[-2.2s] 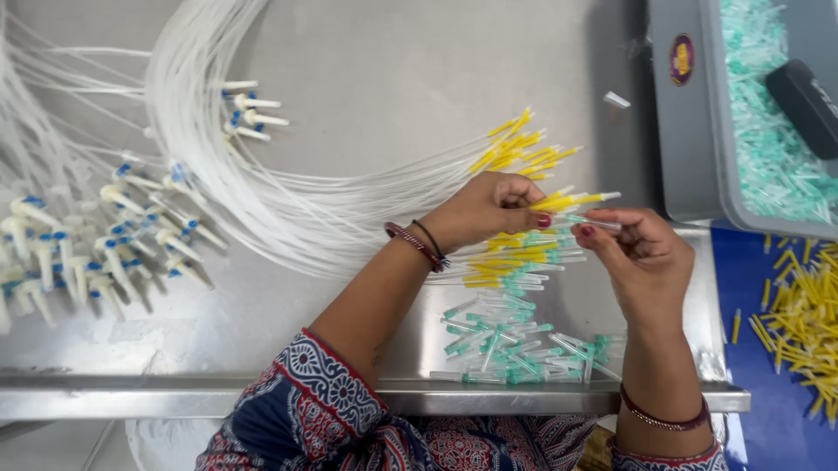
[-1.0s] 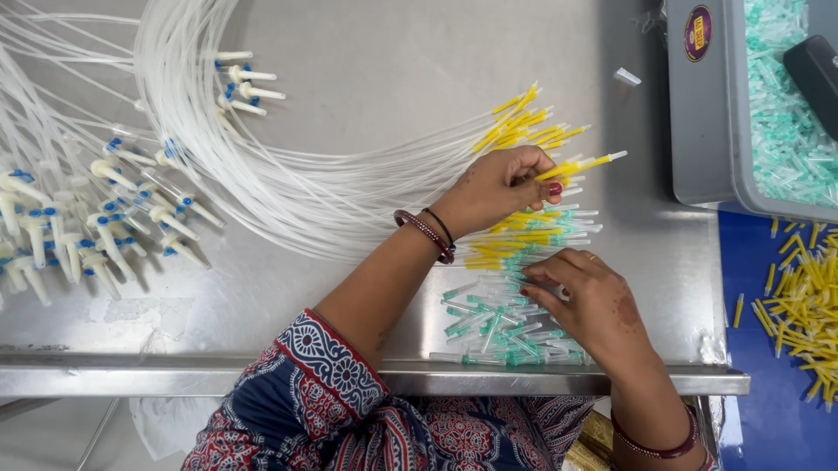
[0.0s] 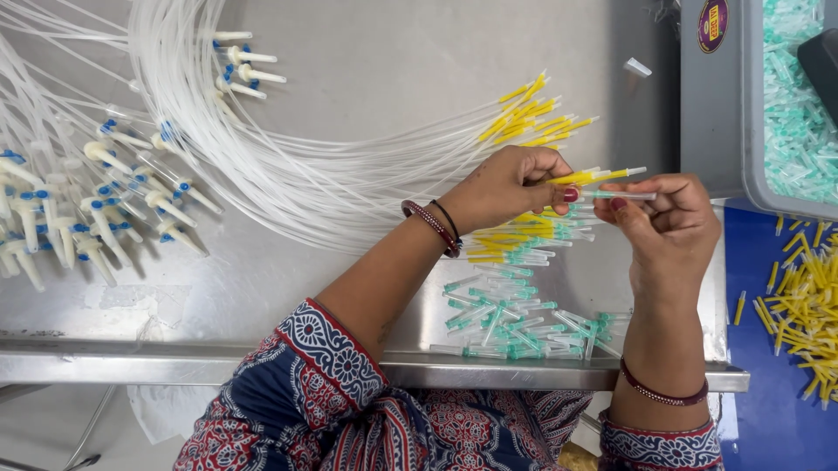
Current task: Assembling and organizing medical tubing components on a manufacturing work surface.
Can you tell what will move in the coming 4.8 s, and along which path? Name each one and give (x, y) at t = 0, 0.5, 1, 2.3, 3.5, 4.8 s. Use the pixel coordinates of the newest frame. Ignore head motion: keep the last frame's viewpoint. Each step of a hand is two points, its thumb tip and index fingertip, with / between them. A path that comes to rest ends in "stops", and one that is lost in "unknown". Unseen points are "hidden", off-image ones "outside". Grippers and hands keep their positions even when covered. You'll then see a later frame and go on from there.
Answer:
bunch of clear tubes with yellow ends: (576, 178) (563, 182) (568, 179) (568, 198) (573, 208) (563, 204)
capped needle with green hub: (615, 195) (595, 199) hidden hidden hidden hidden
left hand: (575, 197)/(575, 194) (568, 196)/(560, 188) (574, 195)/(571, 188) (592, 210)/(587, 209) (591, 226)/(577, 209) (563, 224)/(563, 214)
right hand: (620, 198)/(637, 188) (607, 201)/(603, 200) (530, 276)/(533, 267) (649, 210)/(665, 205) (630, 214)/(630, 218) (595, 218)/(602, 204)

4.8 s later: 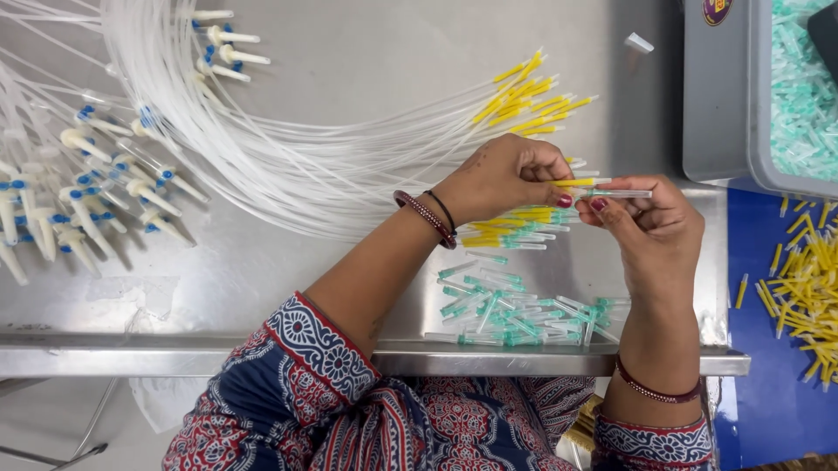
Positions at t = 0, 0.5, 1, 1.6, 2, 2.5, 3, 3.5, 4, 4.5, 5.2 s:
bunch of clear tubes with yellow ends: (568, 183) (569, 179) (557, 190) (577, 201) (572, 207) (580, 203) (597, 211) (599, 220) (593, 219) (547, 213) hidden
capped needle with green hub: hidden hidden (604, 297) (621, 209) (616, 217) (624, 217) (600, 227) hidden hidden hidden hidden
capped needle with green hub: hidden hidden hidden hidden hidden hidden (602, 309) (636, 237) (621, 232) (590, 228) hidden
capped needle with green hub: hidden hidden hidden hidden hidden hidden hidden (621, 302) (621, 302) (622, 310) (607, 175)
clear tube with yellow end: hidden hidden hidden hidden hidden hidden hidden hidden hidden (524, 84) (534, 157)
left hand: (568, 204)/(568, 194) (565, 191)/(566, 175) (566, 204)/(561, 192) (573, 216)/(567, 204) (570, 221)/(563, 208) (583, 213)/(574, 197) (593, 215)/(611, 201) (598, 226)/(607, 215) (585, 224)/(598, 216) (516, 96)/(526, 79) (535, 170)/(527, 154)
right hand: (601, 198)/(609, 184) (592, 187)/(597, 187) (594, 294)/(595, 286) (624, 212)/(633, 206) (608, 216)/(623, 209) (610, 212)/(625, 198) (597, 316)/(612, 311) (631, 243)/(644, 233) (623, 238)/(622, 228) (595, 314)/(595, 286) (592, 186)/(599, 171)

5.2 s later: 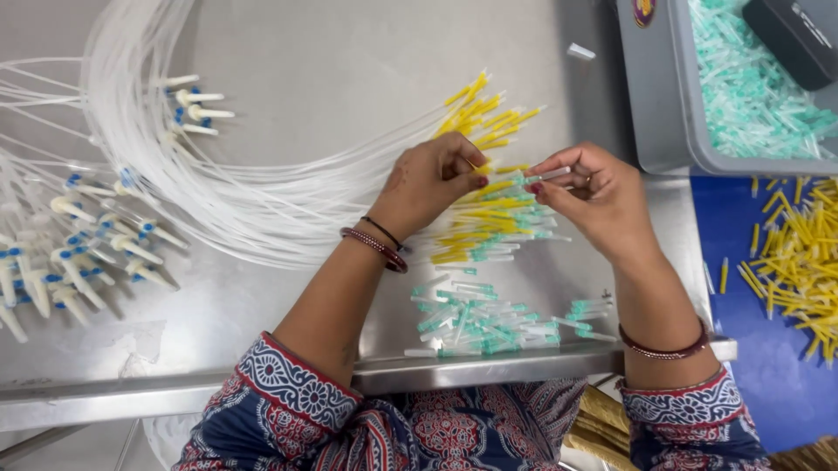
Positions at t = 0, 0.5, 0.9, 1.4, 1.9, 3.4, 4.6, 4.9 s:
capped needle with green hub: (547, 175) (543, 166) (537, 180) (504, 143) hidden hidden hidden hidden
clear tube with yellow end: (482, 169) (499, 175) (491, 184) (476, 158) hidden hidden hidden hidden
capped needle with green hub: hidden hidden hidden hidden hidden (529, 209) (517, 182) (510, 178)
clear tube with yellow end: hidden hidden hidden hidden hidden (492, 203) (473, 190) (470, 186)
left hand: (484, 181)/(476, 167) (502, 185)/(494, 179) (500, 190)/(493, 181) (478, 168)/(474, 157) (485, 189)/(482, 177) (492, 213)/(493, 203) (474, 182)/(470, 182) (470, 180)/(468, 178)
right hand: (540, 188)/(544, 173) (540, 173)/(543, 161) (536, 184)/(536, 178) (517, 220)/(518, 206) (475, 312)/(455, 285) (526, 215)/(526, 206) (523, 192)/(520, 178) (529, 185)/(522, 172)

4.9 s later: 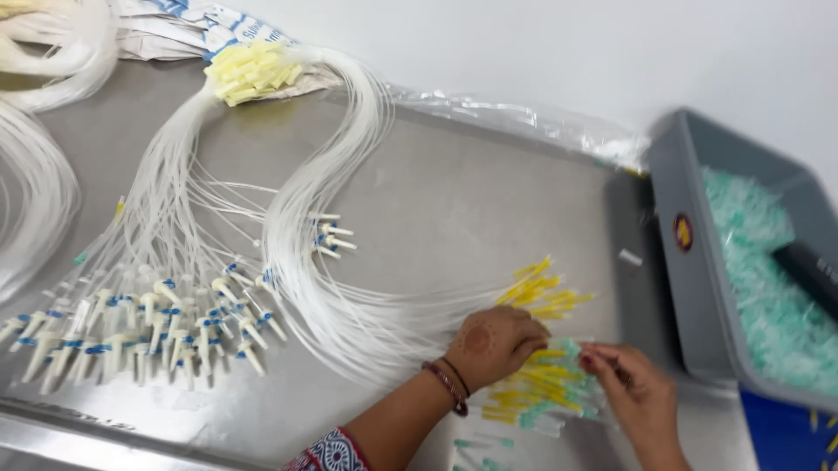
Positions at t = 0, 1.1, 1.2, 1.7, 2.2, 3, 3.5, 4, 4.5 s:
clear tube with yellow end: (545, 349) (542, 343) (547, 342) (540, 329) hidden hidden hidden hidden hidden
capped needle with green hub: hidden hidden hidden (623, 470) outside (621, 416) (606, 346) (614, 341) (602, 354)
left hand: (545, 345)/(543, 341) (547, 344)/(545, 341) (551, 346)/(550, 340) (541, 343)/(542, 332) (528, 339)/(539, 338) (547, 325)/(559, 316) (560, 334)/(556, 332) (567, 353)/(561, 349) (553, 346)/(553, 343)
right hand: (594, 359)/(588, 346) (579, 353)/(577, 340) (583, 348)/(581, 337) (662, 362)/(663, 356) outside/(631, 462) (628, 429)/(626, 410) (607, 349)/(608, 339) (614, 347)/(612, 332) (598, 359)/(596, 342)

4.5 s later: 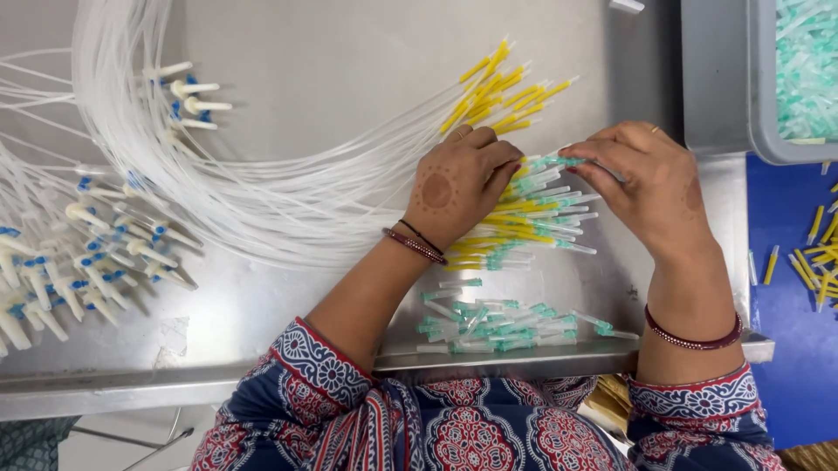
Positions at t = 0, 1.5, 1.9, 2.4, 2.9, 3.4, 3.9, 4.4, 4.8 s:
capped needle with green hub: (579, 162) (548, 157) (549, 162) (580, 120) (565, 129) (554, 132) (542, 127) stops
clear tube with yellow end: hidden hidden hidden hidden (521, 132) (519, 136) (503, 137) stops
pair of clear tubes with yellow ends: hidden hidden hidden hidden hidden hidden (523, 112) (538, 111) (546, 158)
left hand: (516, 166)/(517, 162) (500, 157)/(496, 156) (501, 163)/(507, 158) (511, 119)/(509, 115) (510, 128)/(513, 115) (512, 134)/(516, 131) (509, 126)/(500, 113) (516, 123)/(512, 110) (526, 169)/(527, 155)
right hand: (574, 168)/(570, 148) (544, 165)/(535, 145) (545, 171)/(539, 153) (563, 133)/(572, 105) (559, 135)/(554, 117) (553, 138)/(549, 122) (595, 111)/(602, 90) (618, 236)/(614, 220) (586, 292)/(574, 265)

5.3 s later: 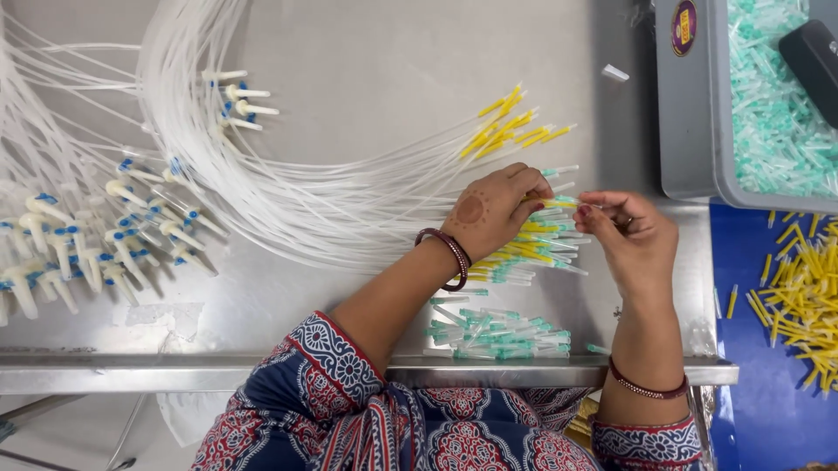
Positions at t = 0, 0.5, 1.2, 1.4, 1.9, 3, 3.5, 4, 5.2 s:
pair of clear tubes with yellow ends: (550, 201) (550, 203) (558, 197) (556, 210) (552, 224) (551, 229) (550, 229) (551, 232) hidden
capped needle with green hub: (592, 207) (589, 207) (583, 187) (584, 208) (572, 221) (573, 225) (574, 226) (575, 227) hidden
capped needle with green hub: hidden hidden hidden hidden (496, 278) (602, 243) (601, 244) (595, 241) hidden
left hand: (539, 204)/(543, 195) (537, 204)/(539, 196) (553, 208)/(540, 200) (555, 217)/(549, 199) (553, 229)/(551, 215) (556, 234)/(548, 223) (557, 235)/(548, 223) (560, 246)/(562, 220) (502, 122)/(493, 100)
right hand: (588, 208)/(587, 195) (591, 211)/(588, 200) (593, 206)/(605, 188) (560, 261)/(562, 250) (500, 305)/(499, 293) (601, 246)/(606, 235) (601, 247)/(606, 236) (620, 244)/(617, 239) (552, 325)/(557, 314)

